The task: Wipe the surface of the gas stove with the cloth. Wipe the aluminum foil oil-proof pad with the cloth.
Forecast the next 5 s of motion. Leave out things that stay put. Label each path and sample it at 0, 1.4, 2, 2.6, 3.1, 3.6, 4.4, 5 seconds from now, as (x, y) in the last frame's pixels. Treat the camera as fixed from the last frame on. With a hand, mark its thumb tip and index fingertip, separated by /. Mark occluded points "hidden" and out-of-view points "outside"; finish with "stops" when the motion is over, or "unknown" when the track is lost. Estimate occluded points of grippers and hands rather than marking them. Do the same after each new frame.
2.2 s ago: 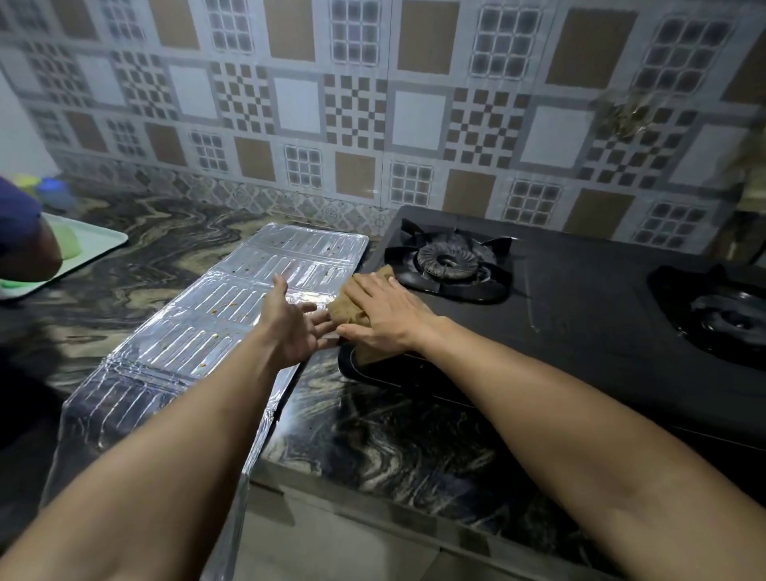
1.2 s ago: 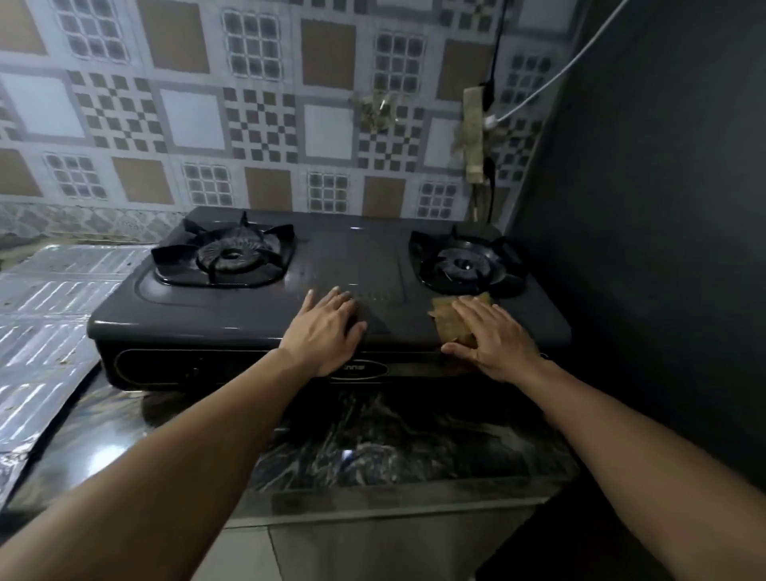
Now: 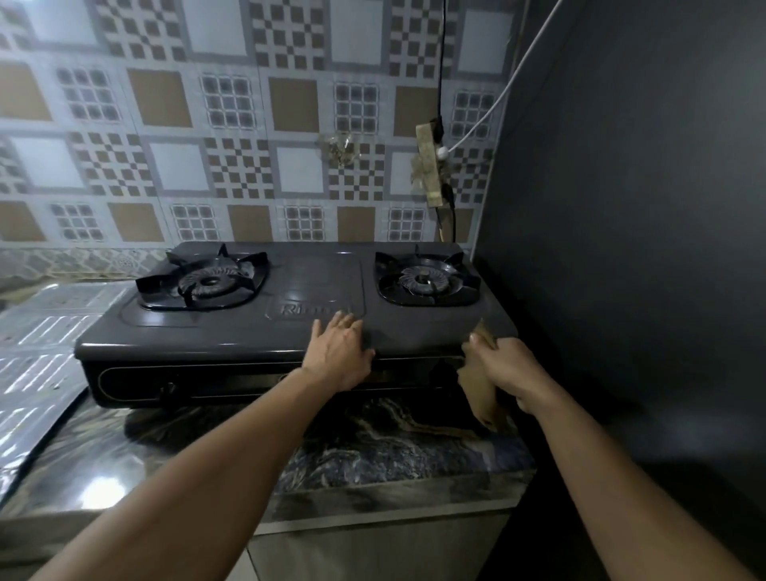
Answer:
brown cloth: (478, 381) (228, 361) (15, 451) outside outside outside outside outside
aluminum foil oil-proof pad: (30, 377) (30, 377) (30, 377) (30, 377) (30, 377) (30, 377) outside outside
left hand: (374, 348)/(361, 325) (156, 311)/(136, 343) outside outside outside outside outside outside
right hand: (472, 334)/(475, 357) (269, 267)/(301, 319) (96, 433)/(96, 426) outside outside outside outside outside

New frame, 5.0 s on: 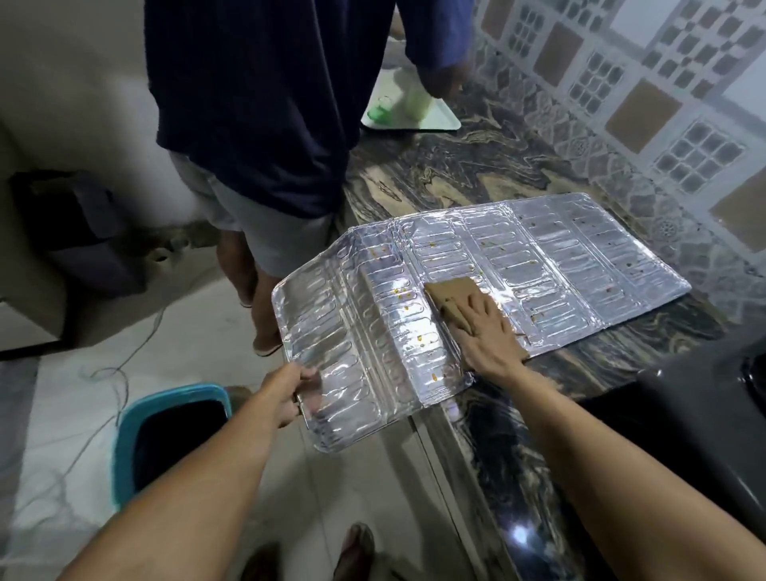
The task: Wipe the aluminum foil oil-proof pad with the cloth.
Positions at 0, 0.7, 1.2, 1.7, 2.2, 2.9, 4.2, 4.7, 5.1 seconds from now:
brown cloth: (461, 303) (398, 313) (355, 334) (289, 369) (393, 285) (320, 321) (395, 246) (380, 241) (286, 262)
left hand: (316, 378)/(319, 377) (264, 313)/(295, 321) (267, 312)/(301, 318) (234, 309)/(307, 319) (271, 290)/(293, 293) (218, 293)/(298, 295) (291, 291)/(317, 291) (283, 300)/(307, 294) (276, 291)/(299, 284)
right hand: (451, 325)/(451, 295) (401, 343)/(387, 316) (360, 354)/(357, 337) (341, 402)/(292, 371) (384, 302)/(385, 284) (342, 358)/(314, 333) (380, 261)/(387, 246) (377, 261)/(371, 248) (297, 285)/(283, 270)

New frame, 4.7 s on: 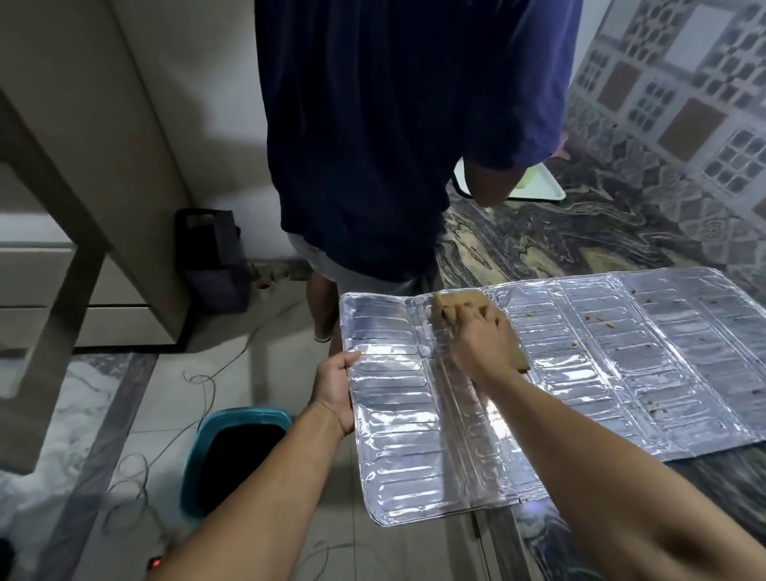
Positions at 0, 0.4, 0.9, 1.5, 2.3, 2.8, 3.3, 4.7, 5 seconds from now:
brown cloth: (467, 310) (371, 319) (427, 352) (418, 421) (414, 495) (541, 365) (549, 381) (592, 359) (532, 330)
aluminum foil oil-proof pad: (586, 362) (581, 357) (590, 358) (591, 362) (592, 379) (595, 367) (598, 366) (625, 373) (616, 372)
left hand: (362, 356)/(385, 354) (358, 346)/(379, 342) (343, 329)/(380, 339) (353, 335)/(392, 352) (356, 332)/(393, 357) (436, 364)/(427, 337) (489, 384)/(476, 345) (504, 426)/(480, 335) (505, 426)/(480, 340)
right hand: (461, 331)/(456, 315) (378, 343)/(368, 325) (438, 348)/(424, 344) (445, 448)/(418, 430) (439, 542)/(398, 534) (535, 397)/(520, 365) (542, 407)/(549, 387) (565, 360)/(568, 338) (535, 351)/(521, 324)

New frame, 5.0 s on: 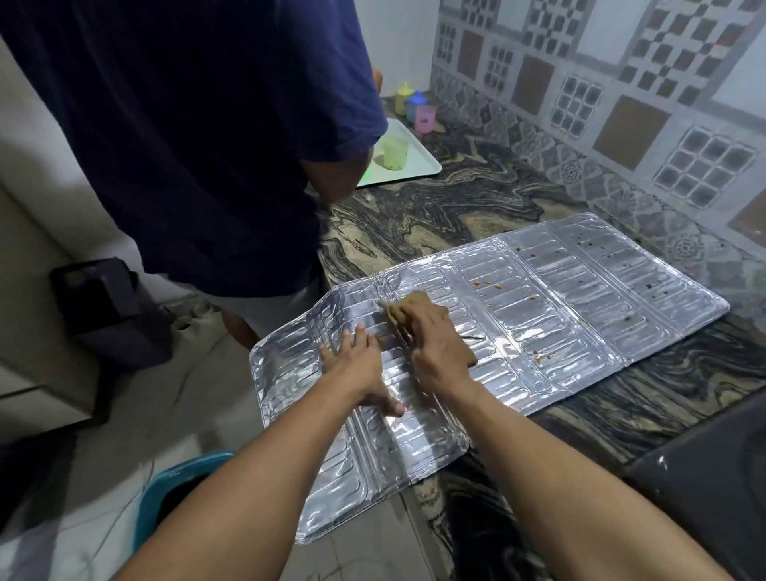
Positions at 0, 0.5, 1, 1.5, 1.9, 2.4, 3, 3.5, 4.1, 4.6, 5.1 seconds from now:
brown cloth: (409, 310) (425, 279) (411, 279) (475, 265) (492, 302) (449, 290) (469, 269) (505, 303) (499, 340) (543, 343) (506, 352)
aluminum foil oil-proof pad: (491, 329) (492, 326) (479, 328) (489, 328) (487, 332) (483, 329) (476, 326) (467, 333) (451, 344) (437, 363) (395, 390)
left hand: (403, 412)/(370, 332) (401, 412)/(365, 329) (399, 356)/(374, 283) (417, 341)/(375, 311) (406, 352)/(374, 313) (429, 340)/(395, 272) (427, 342)/(391, 273) (429, 340)/(392, 271) (417, 345)/(409, 273) (411, 374)/(417, 291) (421, 353)/(408, 275)
right hand: (414, 331)/(400, 307) (408, 290)/(407, 271) (401, 297)/(396, 282) (482, 279)/(480, 274) (556, 276)/(563, 263) (449, 312)/(439, 286) (455, 278)/(463, 258) (483, 306)/(501, 289) (472, 344)/(497, 326) (506, 341)/(548, 334) (462, 351)/(500, 336)

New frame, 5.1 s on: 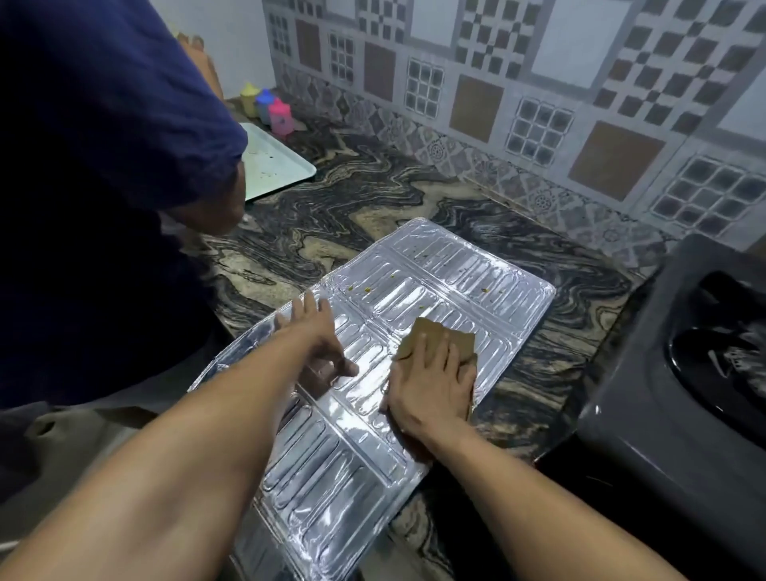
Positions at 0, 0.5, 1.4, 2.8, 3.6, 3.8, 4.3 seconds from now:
brown cloth: (437, 344) (477, 315) (364, 311) (449, 290) (414, 298) (387, 287) (409, 257)
aluminum foil oil-proof pad: (341, 419) (334, 424) (341, 439) (323, 439) (324, 455) (324, 450) (318, 445)
left hand: (357, 372)/(318, 293) (354, 376)/(316, 295) (355, 376)/(309, 293) (361, 373)/(323, 334) (389, 360)/(337, 282) stops
right hand: (398, 358)/(427, 329) (446, 311)/(479, 298) (361, 329)/(351, 305) (453, 303)/(455, 292) (394, 315)/(395, 291) (380, 307)/(371, 285) (400, 268)/(401, 249)

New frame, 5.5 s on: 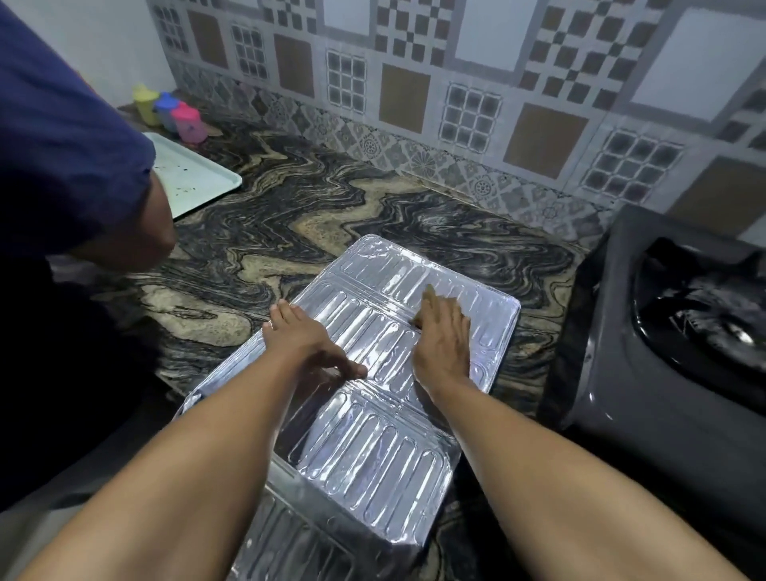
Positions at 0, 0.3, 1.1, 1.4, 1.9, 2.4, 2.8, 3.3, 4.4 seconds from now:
brown cloth: (429, 302) (479, 315) (441, 276) (372, 269) (360, 316) (421, 365) (415, 411) (459, 482) (514, 580)
aluminum foil oil-proof pad: (317, 491) (318, 493) (324, 492) (318, 495) (313, 487) (315, 475) (314, 475) (306, 465) (331, 454)
left hand: (367, 374)/(287, 303) (367, 377)/(287, 305) (371, 376)/(293, 305) (370, 376)/(292, 305) (365, 371)/(286, 304) (370, 369)/(289, 314) (379, 374)/(301, 335) (333, 361)/(302, 344) (345, 285)/(304, 259)
right hand: (440, 339)/(436, 288) (463, 333)/(482, 307) (439, 299)/(440, 264) (384, 296)/(362, 267) (375, 339)/(350, 317) (439, 401)/(407, 345) (440, 444)/(393, 398) (485, 492)/(476, 491) (461, 398)/(463, 373)

